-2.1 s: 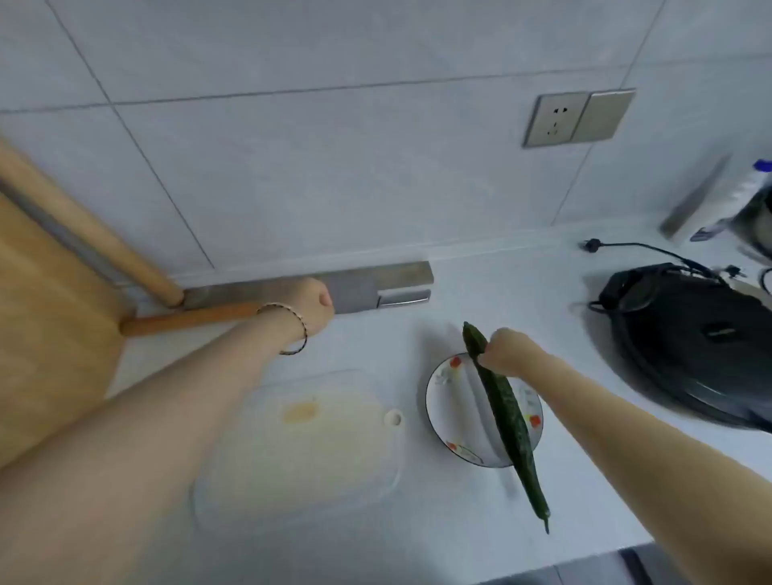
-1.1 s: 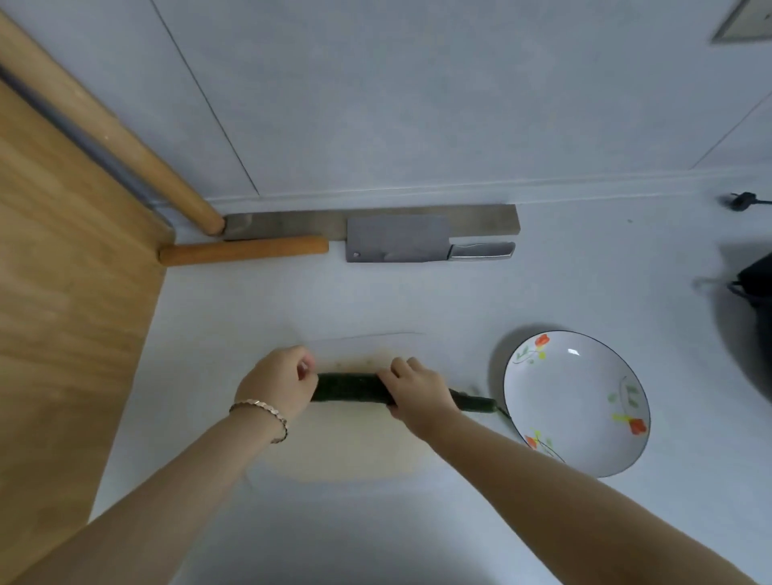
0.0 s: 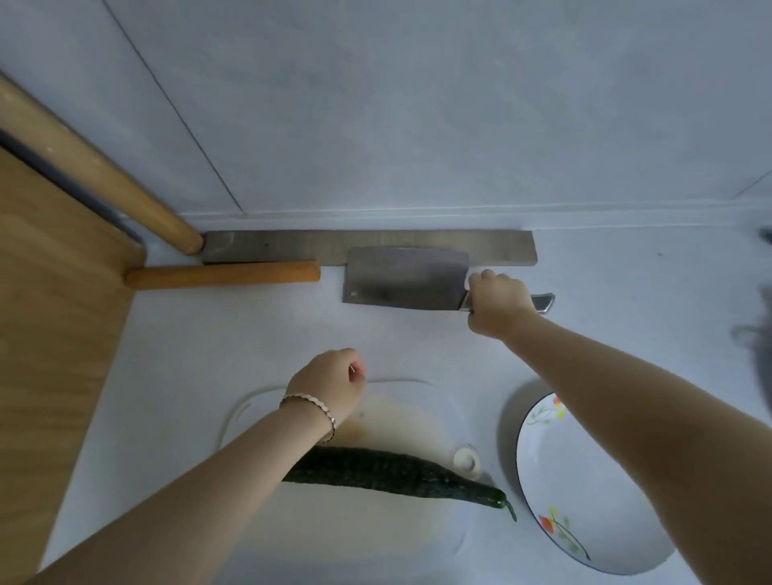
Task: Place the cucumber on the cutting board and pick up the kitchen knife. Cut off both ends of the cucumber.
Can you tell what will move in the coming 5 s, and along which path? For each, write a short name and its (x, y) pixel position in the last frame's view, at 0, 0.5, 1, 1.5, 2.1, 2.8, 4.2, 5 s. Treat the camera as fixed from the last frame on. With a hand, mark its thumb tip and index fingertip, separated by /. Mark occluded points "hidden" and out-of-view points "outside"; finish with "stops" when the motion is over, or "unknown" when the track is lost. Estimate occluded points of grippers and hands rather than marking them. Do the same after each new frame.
long green cucumber: (374, 470) (371, 484) (306, 511) (303, 503) (313, 515) (326, 503) (322, 510) (321, 508)
steel kitchen cleaver: (428, 282) (512, 374) (424, 454) (397, 451) (445, 413) (474, 416) (463, 459) (413, 465)
cucumber stem end piece: hidden hidden hidden (417, 462) (417, 462) (330, 417) (273, 433) (273, 433)
left hand: (354, 365)/(363, 368) (411, 490)/(415, 443) (367, 472)/(358, 431) (364, 473)/(358, 436) (384, 493)/(380, 453) (328, 416)/(325, 405) (343, 510)/(329, 465) (356, 529)/(353, 490)
right hand: (479, 305)/(476, 287) (540, 443)/(549, 458) (454, 478)/(471, 546) (420, 467)/(443, 529) (476, 449)/(489, 515) (506, 449)/(523, 509) (494, 484)/(513, 560) (434, 489)/(455, 548)

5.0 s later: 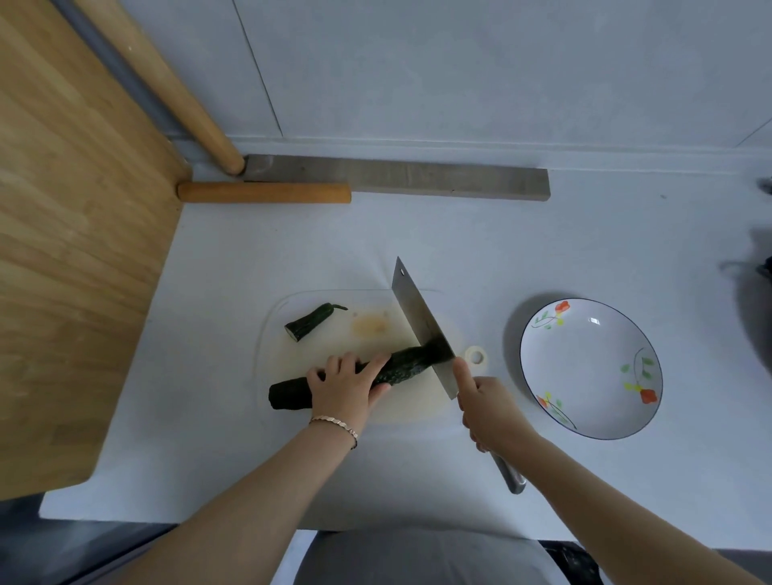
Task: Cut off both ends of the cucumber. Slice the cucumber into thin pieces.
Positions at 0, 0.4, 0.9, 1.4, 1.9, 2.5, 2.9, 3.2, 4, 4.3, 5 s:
steel kitchen cleaver: (433, 344) (454, 321) (500, 308) (458, 322) (473, 333) (445, 340) (448, 342) (448, 347) (446, 336) (447, 343) (443, 335)
left hand: (379, 403)/(378, 372) (397, 369)/(390, 340) (418, 324)/(416, 318) (293, 307)/(288, 300) (399, 383)/(401, 350) (411, 385)/(411, 363) (411, 382)/(411, 361) (411, 400)/(411, 371) (415, 369)/(413, 347) stops
right hand: (451, 358)/(467, 403) (481, 351)/(491, 397) (523, 335)/(531, 383) (481, 342)/(492, 388) (497, 351)/(508, 404) (468, 351)/(488, 407) (471, 355)/(490, 408) (471, 361)/(493, 412) (468, 350)/(489, 400) (469, 359)/(491, 409) (466, 351)/(490, 398)

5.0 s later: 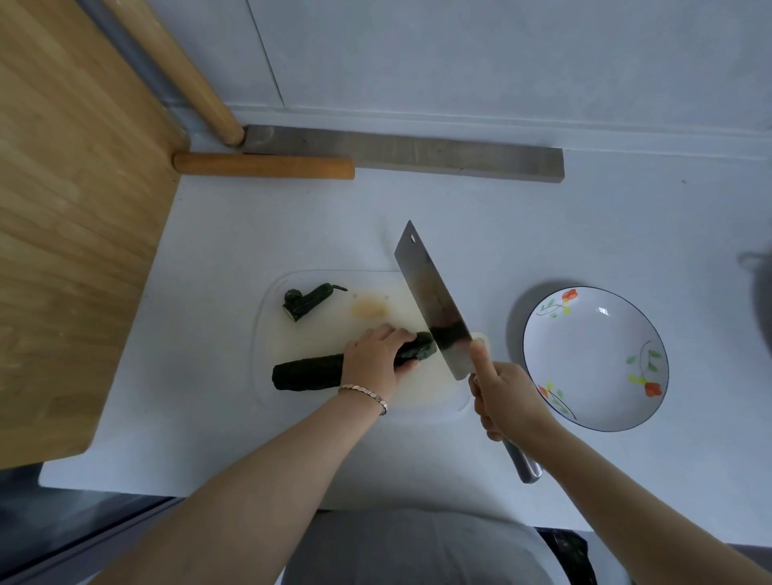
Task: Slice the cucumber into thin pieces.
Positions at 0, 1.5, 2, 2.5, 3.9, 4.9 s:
steel kitchen cleaver: (444, 321) (441, 335) (441, 320) (436, 328) (428, 333) (432, 338)
right hand: (468, 338)/(490, 387) (463, 356)/(483, 401) (464, 342)/(485, 390) (459, 348)/(480, 397) (443, 349)/(464, 396) (454, 359)/(472, 407)

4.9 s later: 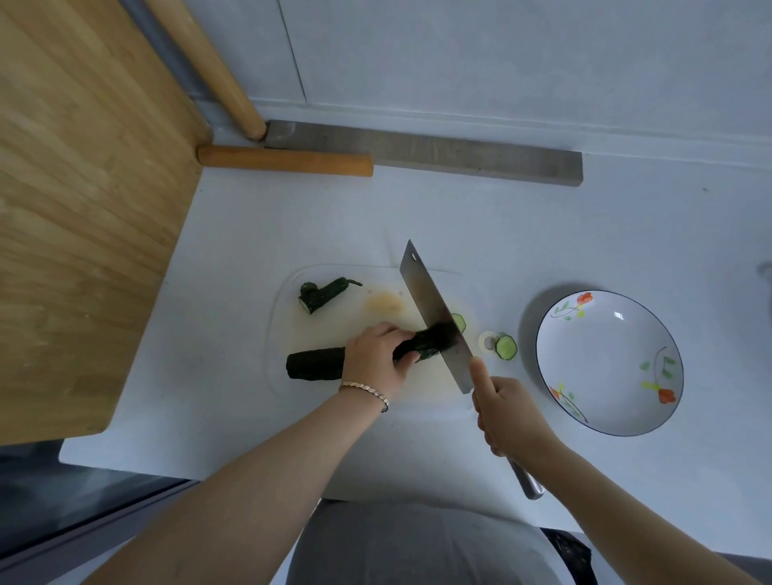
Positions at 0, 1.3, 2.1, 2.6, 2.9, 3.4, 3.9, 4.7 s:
long green cucumber: (361, 357) (358, 364) (358, 364) (358, 364) (358, 364) (358, 364) (358, 364) (288, 362)
steel kitchen cleaver: (446, 334) (542, 264) (436, 343) (439, 347) (441, 347) (443, 344) (459, 345) (426, 368)
round cucumber slice: (507, 347) (491, 312) hidden hidden hidden hidden hidden hidden
round cucumber slice: hidden hidden (434, 318) (459, 314) (459, 314) (459, 314) hidden hidden
left hand: (414, 353)/(415, 336) (477, 337)/(477, 321) (436, 335)/(445, 283) (434, 295)/(442, 258) (465, 324)/(464, 269) (463, 342)/(466, 286) (411, 246)/(410, 229) (320, 364)/(312, 335)
right hand: (467, 356)/(484, 404) (564, 289)/(571, 336) (461, 364)/(499, 360) (467, 369)/(496, 355) (466, 365)/(493, 347) (464, 362)/(491, 347) (494, 370)/(526, 388) (456, 375)/(487, 421)

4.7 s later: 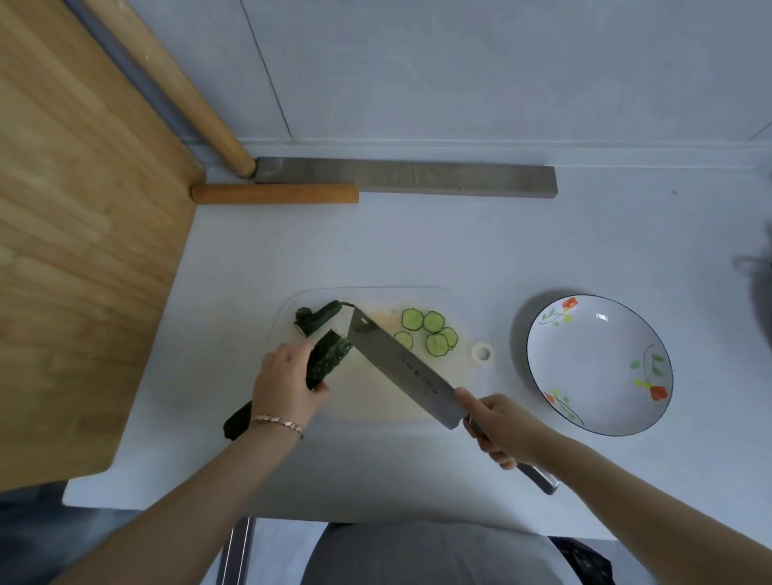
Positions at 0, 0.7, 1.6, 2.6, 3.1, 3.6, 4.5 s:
long green cucumber: (287, 386) (334, 380) (354, 378) stops
steel kitchen cleaver: (421, 382) (472, 337) (433, 342) (428, 337) (424, 350) (430, 338) (432, 336)
left hand: (318, 386)/(309, 358) (369, 380)/(372, 347) (406, 367)/(400, 347) (407, 366)/(398, 349) (407, 364)/(402, 349) (401, 363)/(396, 346) (402, 361)/(396, 347)
right hand: (450, 387)/(483, 429) (501, 351)/(522, 403) (456, 353)/(484, 401) (451, 355)/(476, 400) (444, 368)/(463, 413) (455, 357)/(477, 407) (453, 354)/(475, 401)

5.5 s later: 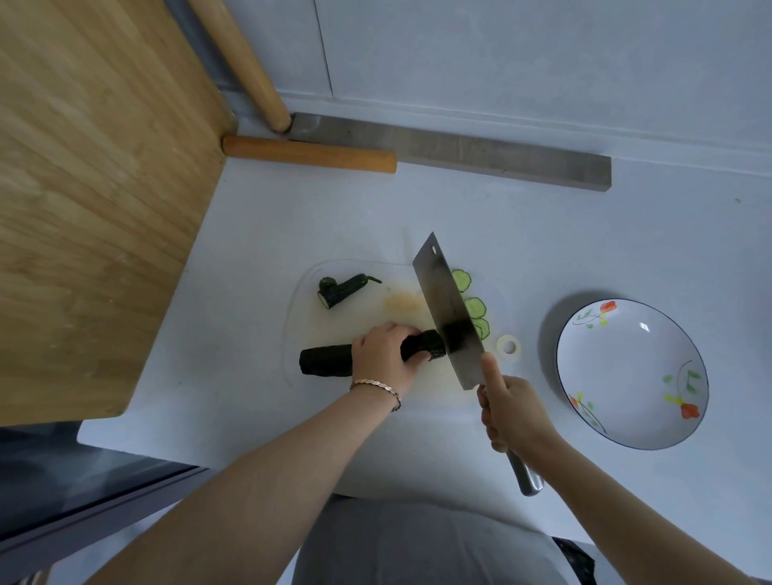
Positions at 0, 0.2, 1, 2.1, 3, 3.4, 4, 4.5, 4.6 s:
steel kitchen cleaver: (457, 329) (456, 327) (446, 338) (448, 334) (446, 329) (442, 338) (448, 329) (434, 334) (437, 334)
right hand: (477, 352)/(492, 404) (480, 349)/(500, 401) (467, 358)/(485, 407) (470, 357)/(488, 405) (472, 349)/(492, 401) (462, 361)/(477, 410) (471, 350)/(494, 402) (453, 356)/(470, 401) (457, 354)/(471, 402)

